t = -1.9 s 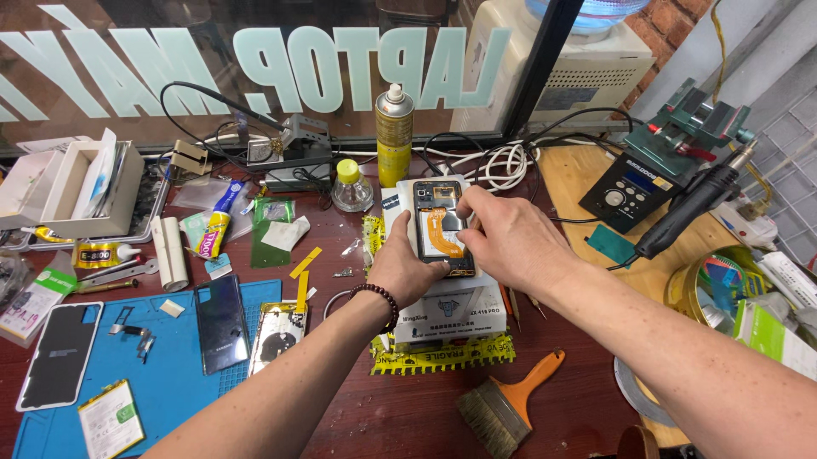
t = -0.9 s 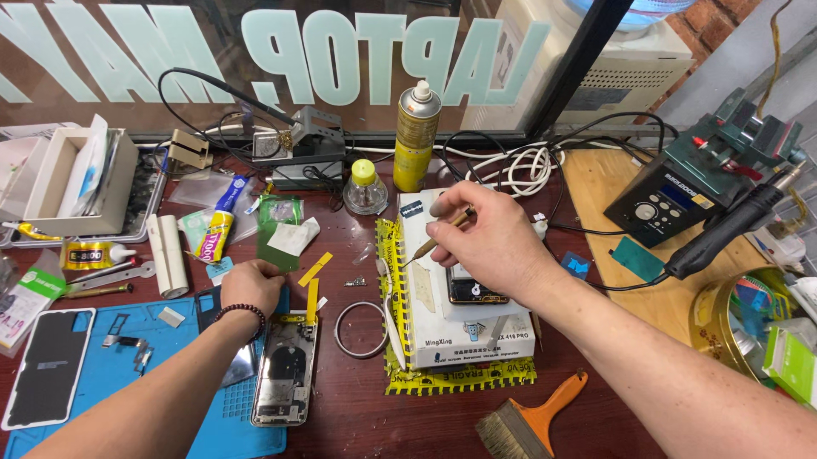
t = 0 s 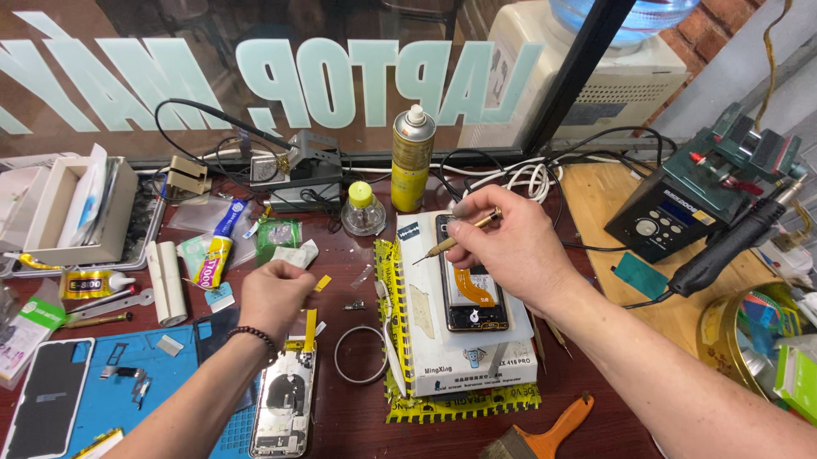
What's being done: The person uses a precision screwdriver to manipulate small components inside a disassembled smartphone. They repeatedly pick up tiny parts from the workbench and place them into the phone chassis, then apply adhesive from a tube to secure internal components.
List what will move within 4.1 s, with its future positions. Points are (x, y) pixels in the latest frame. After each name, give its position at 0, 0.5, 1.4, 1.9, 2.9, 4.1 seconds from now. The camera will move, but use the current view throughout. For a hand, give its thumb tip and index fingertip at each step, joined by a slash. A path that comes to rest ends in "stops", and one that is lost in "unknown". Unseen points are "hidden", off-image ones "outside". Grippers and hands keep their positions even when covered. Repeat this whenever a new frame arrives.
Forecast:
brass precision screwdriver: (457, 238) (483, 232) (498, 234) (492, 241) (490, 274) (486, 283)
left hand: (311, 277)/(308, 282) (414, 251)/(413, 246) (411, 243)/(415, 239) (416, 251)/(420, 246) (433, 319)/(468, 263) (455, 301)/(412, 253)
right hand: (453, 226)/(455, 218) (479, 219)/(482, 210) (496, 220)/(499, 207) (489, 228)/(492, 215) (486, 269)/(481, 253) (479, 286)/(487, 267)

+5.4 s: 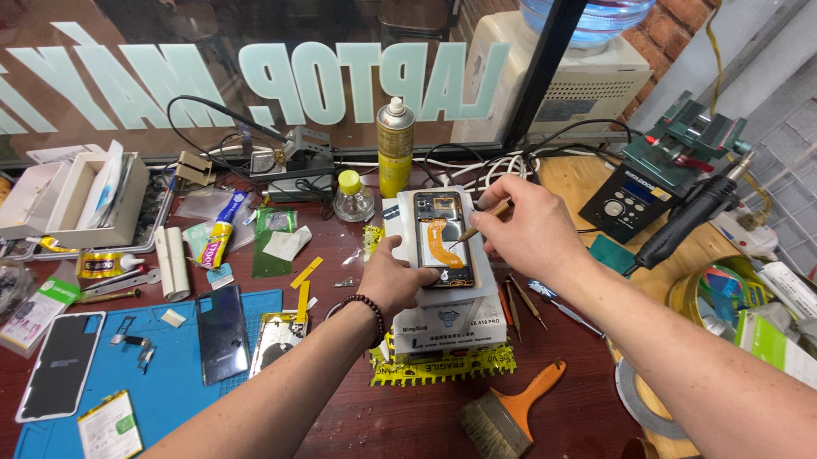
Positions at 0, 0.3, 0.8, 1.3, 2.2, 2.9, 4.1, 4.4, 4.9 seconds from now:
brass precision screwdriver: (480, 226) (481, 225) (447, 221) (439, 218) (451, 199) (474, 199) (471, 244) (462, 258) (464, 253)
left hand: (437, 275)/(399, 238) (442, 282)/(399, 245) (281, 277)/(274, 273) (287, 277)/(286, 276) (388, 229)/(395, 214) (399, 219)/(408, 217) (423, 289)/(455, 244) (422, 289)/(454, 250) (430, 268)/(434, 237)
right hand: (474, 217)/(485, 212) (475, 218)/(487, 216) (443, 211)/(450, 213) (436, 206)/(444, 211) (443, 188)/(451, 177) (464, 186)/(467, 176) (467, 244)/(462, 230) (468, 262)/(456, 249) (459, 262)/(462, 245)

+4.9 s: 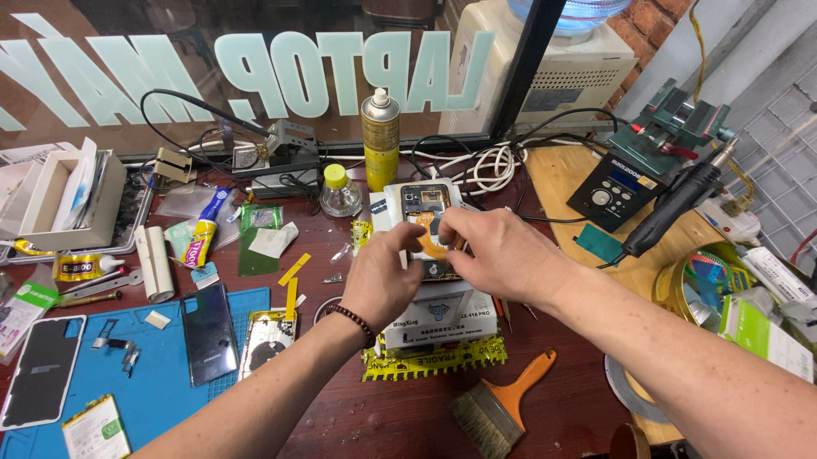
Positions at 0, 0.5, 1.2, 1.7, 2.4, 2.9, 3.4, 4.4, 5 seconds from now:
brass precision screwdriver: (452, 246) hidden hidden hidden (483, 223) (427, 219) (415, 222) (405, 204) (400, 207)
green plastic film: (259, 241) (259, 241) (259, 241) (259, 241) (259, 241) (259, 241) (267, 223) (290, 231) (290, 231)
left hand: (418, 261)/(422, 230) (427, 265)/(385, 224) (416, 267)/(381, 229) (408, 270)/(371, 228) (413, 267)/(371, 236) (405, 276)/(387, 262) (305, 254)/(296, 255) (260, 234)/(259, 227) (265, 236)/(263, 239)
right hand: (447, 255)/(450, 238) (442, 251)/(444, 237) (433, 252)/(431, 234) (422, 264)/(419, 231) (471, 219)/(471, 219) (418, 212)/(415, 209) (408, 210)/(409, 212) (398, 188)/(398, 192) (393, 195)/(393, 195)

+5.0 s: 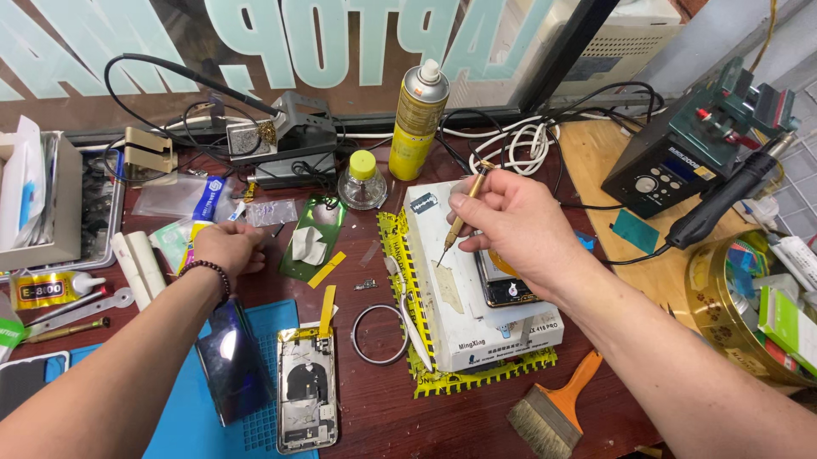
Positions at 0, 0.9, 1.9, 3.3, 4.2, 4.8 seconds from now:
brass precision screwdriver: (463, 213) (447, 231) (228, 261) (205, 276) (297, 258) (378, 266)
left hand: (268, 229)/(265, 232) (350, 313)/(349, 308) outside outside (154, 309)/(155, 305) (269, 297)/(274, 297)
right hand: (456, 200)/(452, 198) (446, 214)/(442, 215) (207, 251)/(212, 257) (187, 264)/(192, 269) (285, 238)/(286, 242) (366, 256)/(364, 257)

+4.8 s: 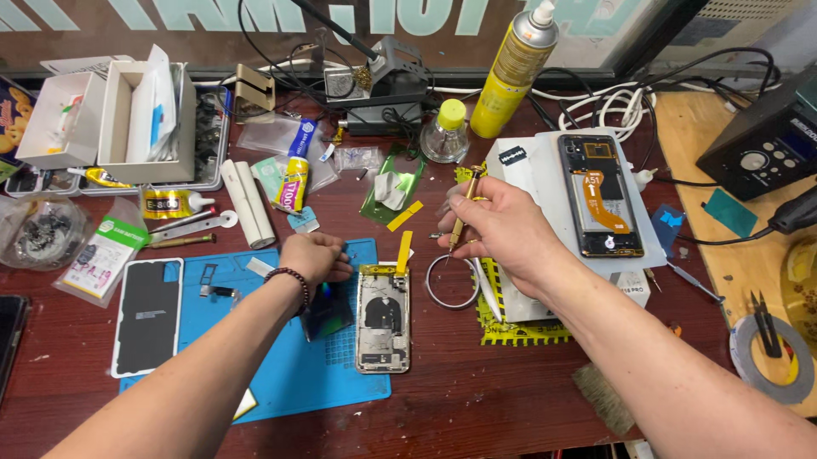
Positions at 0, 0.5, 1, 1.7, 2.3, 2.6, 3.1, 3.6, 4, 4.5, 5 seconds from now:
brass precision screwdriver: (465, 210) (467, 203) (466, 208) (442, 206) (266, 208) (232, 210) (257, 205) (360, 171) (413, 210) (444, 222) (464, 212)
left hand: (341, 243)/(345, 243) (346, 255)/(337, 255) (341, 258)/(332, 255) (318, 256)/(318, 259) (50, 241)/(55, 236) (75, 248)/(74, 240) (94, 240)/(75, 242) (83, 240)/(69, 233) (201, 224)/(196, 232) (348, 248)/(350, 245) (325, 254)/(324, 246)
right hand: (455, 199)/(450, 201) (459, 192)/(451, 195) (456, 195)/(448, 200) (433, 186)/(427, 193) (251, 194)/(256, 201) (217, 196)/(224, 203) (243, 192)/(247, 199) (353, 152)/(352, 160) (406, 189)/(405, 198) (435, 206)/(433, 213) (455, 200)/(450, 205)

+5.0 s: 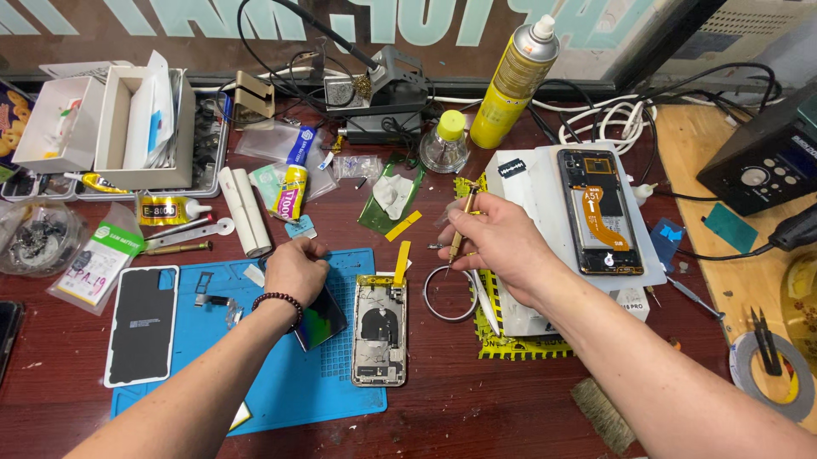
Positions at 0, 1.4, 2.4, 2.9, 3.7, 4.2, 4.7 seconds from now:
brass precision screwdriver: (462, 224) (541, 139) (704, 111) (694, 135) (674, 206) (672, 210) (670, 228)
left hand: (323, 261)/(321, 253) (440, 202)/(441, 188) (569, 170)/(583, 161) (578, 187)/(584, 180) (577, 238)/(632, 197) (579, 242)/(641, 199) (573, 259)/(647, 214)
right hand: (453, 212)/(448, 216) (538, 133)/(570, 72) (703, 110)/(783, 29) (684, 143)/(759, 47) (663, 201)/(698, 160) (662, 208)/(692, 163) (656, 229)/(684, 186)

